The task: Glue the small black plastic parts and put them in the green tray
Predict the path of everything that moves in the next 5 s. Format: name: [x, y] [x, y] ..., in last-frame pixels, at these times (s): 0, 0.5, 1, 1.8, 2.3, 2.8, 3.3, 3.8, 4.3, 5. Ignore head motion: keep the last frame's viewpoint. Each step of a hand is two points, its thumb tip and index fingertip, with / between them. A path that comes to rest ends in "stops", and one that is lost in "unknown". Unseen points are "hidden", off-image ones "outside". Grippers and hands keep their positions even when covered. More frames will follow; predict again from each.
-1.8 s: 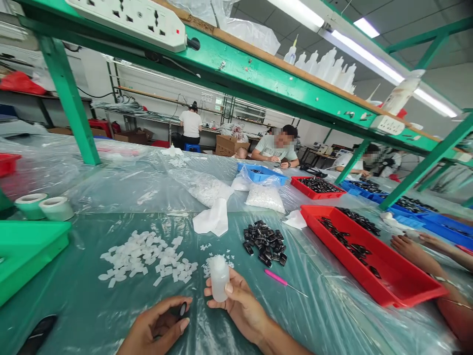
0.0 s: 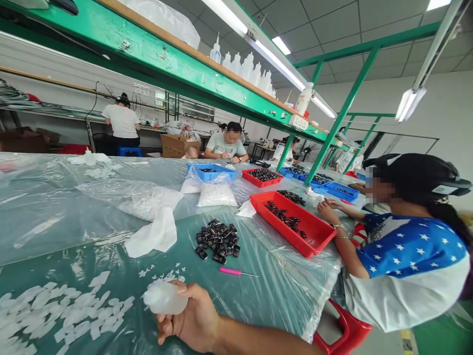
translucent glue bottle: [166, 298] [166, 297] [170, 298] [166, 321] [163, 330] [162, 332] [162, 334] [165, 326] [176, 301] [204, 277]
right hand: [182, 291]/[163, 292] [183, 289]/[162, 290] [179, 289]/[162, 298] [167, 305]/[155, 314] [154, 322]/[149, 328] [150, 328]/[148, 329] [142, 343]/[150, 329] [158, 323]/[152, 321] [162, 318]/[168, 289] [197, 284]/[199, 268]

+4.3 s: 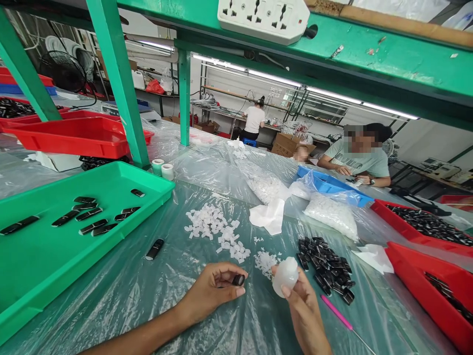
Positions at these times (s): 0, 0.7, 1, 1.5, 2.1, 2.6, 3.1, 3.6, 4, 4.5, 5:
translucent glue bottle: [285, 277] [307, 280] stops
small black plastic part: [236, 280] [233, 270] [231, 264] [226, 251] [225, 250] [229, 255] [240, 276] [234, 278] [231, 274] [226, 263] [232, 276]
left hand: [246, 288]/[249, 276] [243, 276]/[246, 270] [240, 267]/[244, 262] [234, 260]/[232, 249] [231, 258]/[228, 248] [238, 263]/[236, 256] [248, 281]/[252, 282] [243, 281]/[240, 298] [240, 277]/[235, 298] [235, 265]/[239, 274] [242, 283]/[252, 273]
right hand: [285, 282]/[284, 263] [305, 281]/[309, 269] [311, 270]/[319, 256] [247, 275]/[247, 266] [243, 260]/[243, 256] [254, 257]/[249, 250] [256, 262]/[249, 255] [245, 273]/[240, 265] [243, 280]/[236, 266] [264, 262]/[258, 262] [258, 264]/[253, 265]

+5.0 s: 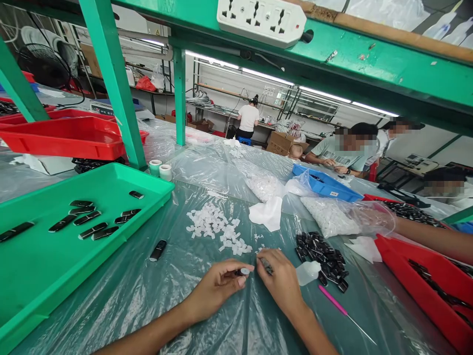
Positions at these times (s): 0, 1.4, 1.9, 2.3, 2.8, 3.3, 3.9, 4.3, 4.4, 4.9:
small black plastic part: [238, 272] [244, 271] [241, 268] [242, 274] [240, 276] [237, 263] [158, 216] [115, 190] stops
small black plastic part: [158, 250] [158, 250] [158, 250] [158, 250] [158, 250] [158, 250] [158, 250] [158, 250] [155, 254] [169, 249]
left hand: [249, 278]/[257, 268] [248, 275]/[251, 287] [246, 273]/[255, 279] [240, 260]/[249, 283] [241, 267]/[246, 291] [242, 269]/[244, 272] [135, 202]/[135, 194] [145, 248]/[157, 240] [150, 251]/[155, 244] [170, 249]/[170, 251]
right hand: [261, 260]/[256, 261] [251, 265]/[246, 258] [249, 269]/[243, 260] [250, 266]/[247, 260] [247, 269]/[244, 264] [251, 265]/[251, 255] [247, 268]/[244, 262] [247, 273]/[242, 269] [246, 275]/[241, 271] [262, 271]/[254, 267]

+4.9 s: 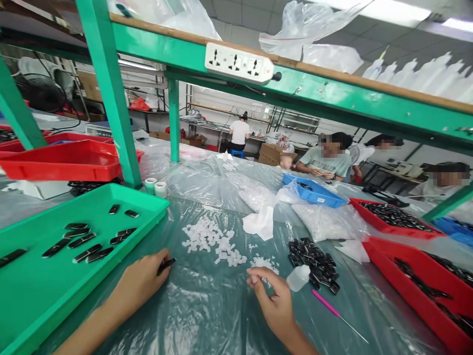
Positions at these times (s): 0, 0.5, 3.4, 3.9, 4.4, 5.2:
small black plastic part: [166, 265] [200, 274] hidden hidden [194, 284] [229, 300]
small white oval cap: hidden hidden hidden hidden [203, 277] [239, 295]
left hand: [167, 266]/[167, 268] [204, 275]/[212, 265] unknown
right hand: [255, 278]/[248, 275] [342, 272]/[340, 264] [436, 311]/[431, 300] unknown

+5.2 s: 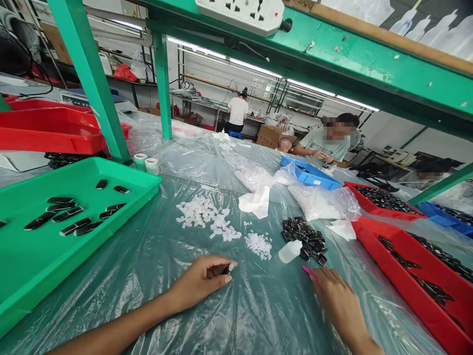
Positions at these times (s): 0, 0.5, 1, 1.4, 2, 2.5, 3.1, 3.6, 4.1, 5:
pink-handled awl: [313, 277] [258, 275] [249, 275] [249, 272] [250, 273] [249, 273] [250, 274] [252, 268] [271, 285] [263, 289]
small white oval cap: [232, 266] hidden hidden hidden hidden hidden [234, 274] [238, 270] [242, 266] [242, 266]
left hand: [233, 279]/[238, 266] [227, 281]/[236, 273] [221, 276]/[230, 267] [221, 279]/[231, 269] [225, 280]/[229, 271] [223, 278]/[228, 271] [226, 279]/[230, 273] [226, 274]/[231, 266] [228, 273]/[231, 267] [223, 273]/[236, 258]
right hand: [316, 277]/[313, 280] [248, 275]/[242, 274] [234, 271]/[232, 287] [232, 274]/[228, 281] [234, 273]/[232, 286] [233, 273]/[226, 271] [234, 271]/[227, 269] [244, 265]/[239, 264] [278, 278]/[256, 274] [254, 278]/[242, 288]

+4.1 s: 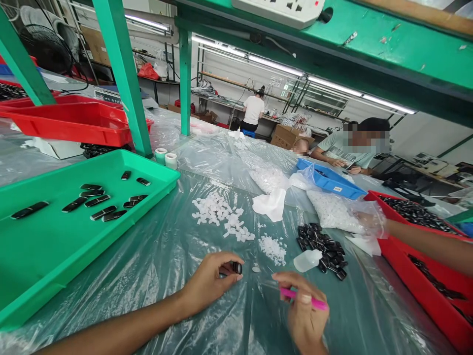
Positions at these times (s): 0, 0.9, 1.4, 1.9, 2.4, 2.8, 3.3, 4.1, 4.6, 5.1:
pink-handled awl: [293, 295] [283, 298] [280, 299] [263, 323] [261, 328] [271, 332] [287, 297] [269, 321] [265, 321] [268, 315]
left hand: [243, 275]/[246, 268] [238, 274]/[252, 260] [237, 272]/[250, 259] [239, 270]/[249, 266] [240, 271]/[248, 263] [241, 271]/[248, 261] [237, 268]/[250, 256] [240, 271]/[250, 264] [240, 271]/[246, 265] [237, 270]/[244, 260]
right hand: [301, 289]/[275, 281] [273, 284]/[260, 293] [266, 286]/[257, 293] [248, 299]/[242, 297] [246, 299]/[243, 297] [256, 298]/[250, 297] [273, 281]/[265, 293] [255, 295]/[248, 298] [251, 293]/[247, 296] [255, 290]/[251, 297]

